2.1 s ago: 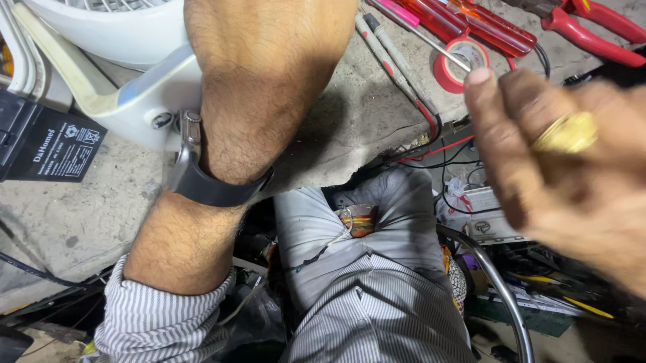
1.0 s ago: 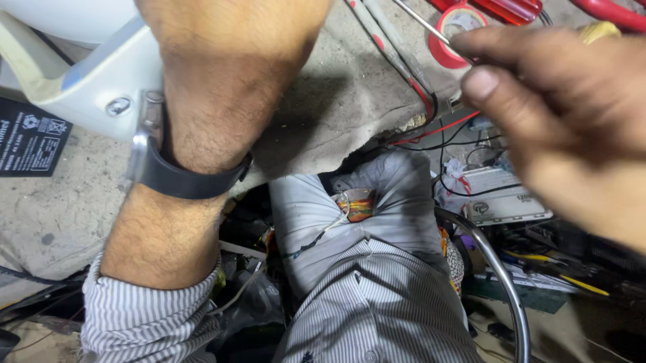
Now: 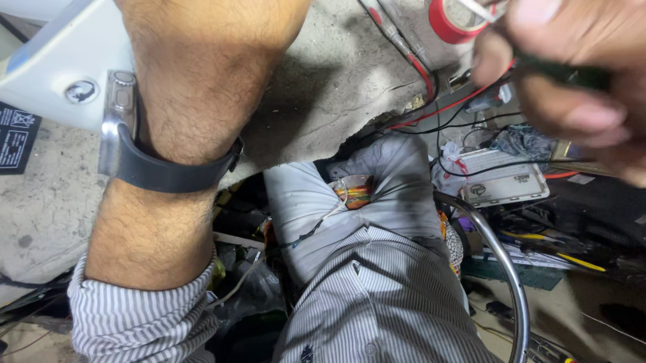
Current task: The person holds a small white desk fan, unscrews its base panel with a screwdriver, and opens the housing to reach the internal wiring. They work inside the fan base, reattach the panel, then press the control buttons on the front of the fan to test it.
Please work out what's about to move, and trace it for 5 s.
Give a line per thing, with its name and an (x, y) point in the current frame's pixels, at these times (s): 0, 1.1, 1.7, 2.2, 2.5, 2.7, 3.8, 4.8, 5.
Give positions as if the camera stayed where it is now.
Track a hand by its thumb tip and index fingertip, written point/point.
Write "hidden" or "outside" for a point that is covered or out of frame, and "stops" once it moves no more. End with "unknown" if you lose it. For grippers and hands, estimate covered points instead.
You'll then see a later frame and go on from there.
small white desk fan: (66, 50) (53, 44) (43, 36) outside outside stops
green-handled screwdriver: (510, 40) (507, 41) (486, 14) (450, 137) (429, 129) (425, 135) (413, 133) (408, 139) (410, 139)
left hand: outside/(238, 18) outside/(232, 8) outside outside outside (332, 62)/(334, 43) (325, 74)/(356, 58) (360, 81)/(378, 51) (373, 91)/(374, 7)
right hand: (487, 36)/(484, 33) (463, 34)/(447, 36) (505, 34)/(484, 42) (449, 164)/(458, 130) (448, 163)/(454, 139) (444, 163)/(451, 140) (441, 154)/(440, 137) (434, 164)/(431, 145) (433, 163)/(431, 143)

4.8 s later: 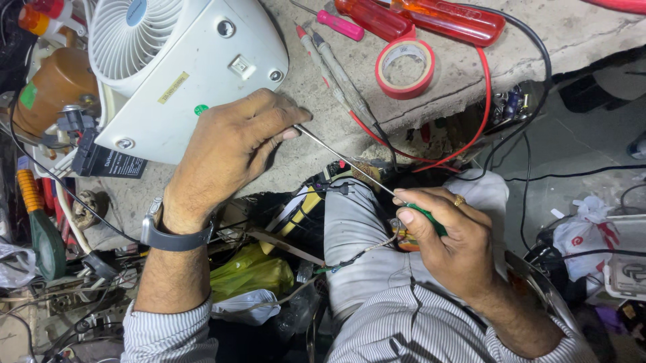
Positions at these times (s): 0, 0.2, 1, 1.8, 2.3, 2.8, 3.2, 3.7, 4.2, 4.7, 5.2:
small white desk fan: (182, 71) (182, 71) (182, 71) (161, 53) (139, 31) (155, 36) (161, 36) (158, 38) (173, 42) (193, 66) (200, 70)
green-handled screwdriver: (378, 184) (378, 184) (338, 157) (363, 26) outside outside outside outside (371, 119) (366, 162) (362, 157)
left hand: (295, 135)/(306, 113) (293, 144)/(284, 87) (307, 136)/(310, 133) (224, 102)/(155, 47) (145, 36)/outside (154, 51)/(125, 14) (159, 51)/(125, 9) (155, 50)/(127, 10) (186, 67)/(148, 16) (227, 108)/(188, 66) (228, 107)/(188, 62)
right hand: (406, 211)/(404, 192) (403, 211)/(402, 190) (356, 174)/(362, 151) (317, 79)/(328, 78) (299, 49)/(305, 42) (252, 33)/(259, 23) (237, 34)/(251, 20) (255, 21)/(275, 11) (382, 150)/(397, 133) (383, 189)/(394, 182) (378, 183)/(388, 178)

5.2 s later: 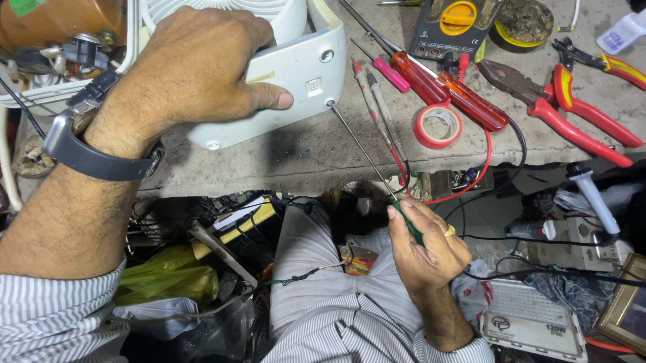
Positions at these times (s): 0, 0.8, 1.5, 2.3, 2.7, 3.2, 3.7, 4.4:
small white desk fan: (252, 61) (257, 64) (260, 68) (250, 75) (245, 59) (248, 67) stops
green-handled screwdriver: (386, 184) (380, 183) (391, 174) (388, 173) (396, 174) (389, 173) (394, 169) (390, 166)
left hand: (284, 105)/(258, 52) (282, 104)/(255, 54) (292, 98)/(256, 61) (333, 49)/(299, 35) (323, 72)/(349, 30) (328, 70)/(323, 49) (327, 65)/(306, 57) (325, 64)/(312, 53)
right hand: (391, 208)/(406, 205) (388, 207)/(395, 204) (396, 189)/(414, 175) (402, 195)/(414, 189) (397, 190)/(421, 187) (392, 197)/(419, 197) (403, 189)/(414, 188) (396, 191)/(407, 186)

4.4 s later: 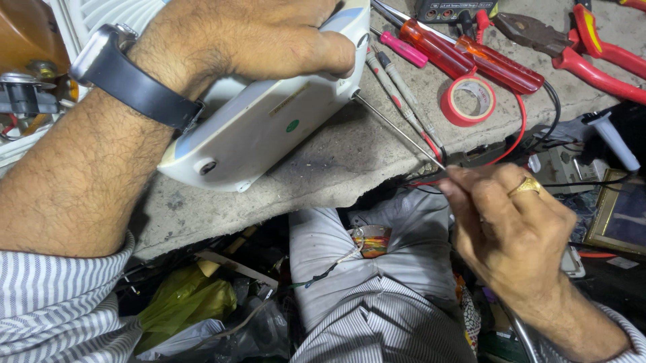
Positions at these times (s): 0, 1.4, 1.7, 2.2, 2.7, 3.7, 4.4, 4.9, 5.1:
small white desk fan: (242, 81) (240, 82) (241, 84) (244, 82) (245, 90) (248, 95) (232, 74) (242, 80) (240, 70)
green-handled screwdriver: (434, 160) (432, 166) (430, 160) (428, 165) (435, 162) (428, 166) (410, 156) (429, 161) (492, 122)
left hand: (341, 56)/(314, 42) (343, 54)/(308, 51) (345, 53)/(305, 53) (341, 54)/(308, 54) (338, 53)/(310, 52) (333, 47)/(315, 45) (342, 76)/(322, 47) (342, 65)/(333, 24) (266, 167)/(204, 86)
right hand: (446, 186)/(460, 180) (442, 173)/(431, 177) (441, 187)/(446, 173) (439, 177)/(437, 162) (451, 163)/(431, 163) (442, 194)/(432, 160) (434, 197)/(427, 159) (446, 182)/(445, 156) (493, 145)/(508, 113)

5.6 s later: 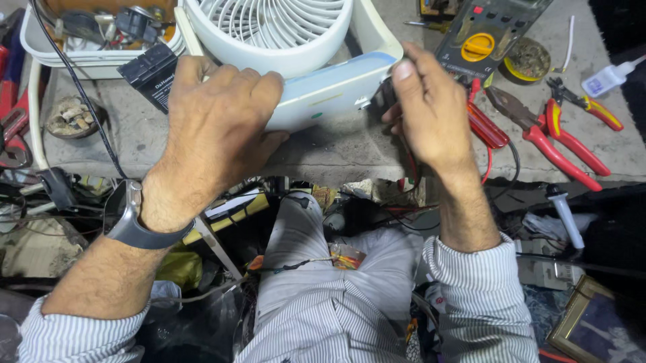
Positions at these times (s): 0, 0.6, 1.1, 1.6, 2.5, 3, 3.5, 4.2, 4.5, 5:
small white desk fan: (288, 45) (284, 24) (297, 21) (295, 19) (297, 23) (299, 26) (297, 26) (301, 30) stops
green-handled screwdriver: (428, 101) (382, 47) stops
left hand: (283, 130)/(265, 94) (265, 91)/(263, 72) (269, 108)/(271, 97) (273, 100)/(275, 94) (276, 103)/(277, 96) (276, 107)/(278, 97) stops
right hand: (402, 70)/(407, 46) (376, 75)/(388, 54) (366, 90)/(394, 57) (366, 89)/(394, 56) (365, 93)/(394, 61) (365, 94)/(393, 60) (368, 94)/(396, 60) (360, 102)/(371, 85) (342, 120)/(342, 85) (352, 115)/(344, 85)

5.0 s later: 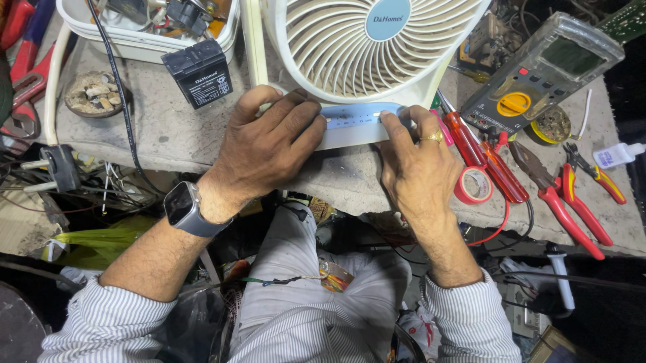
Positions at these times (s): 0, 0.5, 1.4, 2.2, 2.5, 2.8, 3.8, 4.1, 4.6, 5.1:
small white desk fan: (361, 58) (363, 55) (362, 55) (354, 40) (392, 40) (433, 58) (361, 32) (356, 44) (359, 53) (359, 52)
left hand: (315, 130)/(318, 120) (316, 128)/(316, 119) (317, 126)/(320, 114) (315, 99)/(320, 76) (313, 132)/(331, 66) (349, 128)/(374, 16) (313, 133)/(326, 86) (308, 128)/(319, 117) (313, 140)/(319, 127) (304, 133)/(316, 120)
right hand: (385, 146)/(386, 116) (385, 146)/(386, 118) (385, 141)/(389, 112) (391, 127)/(430, 85) (427, 157)/(491, 69) (480, 179)/(562, 55) (402, 145)/(447, 81) (397, 143)/(441, 83) (397, 146)/(444, 88) (396, 145)/(444, 89)

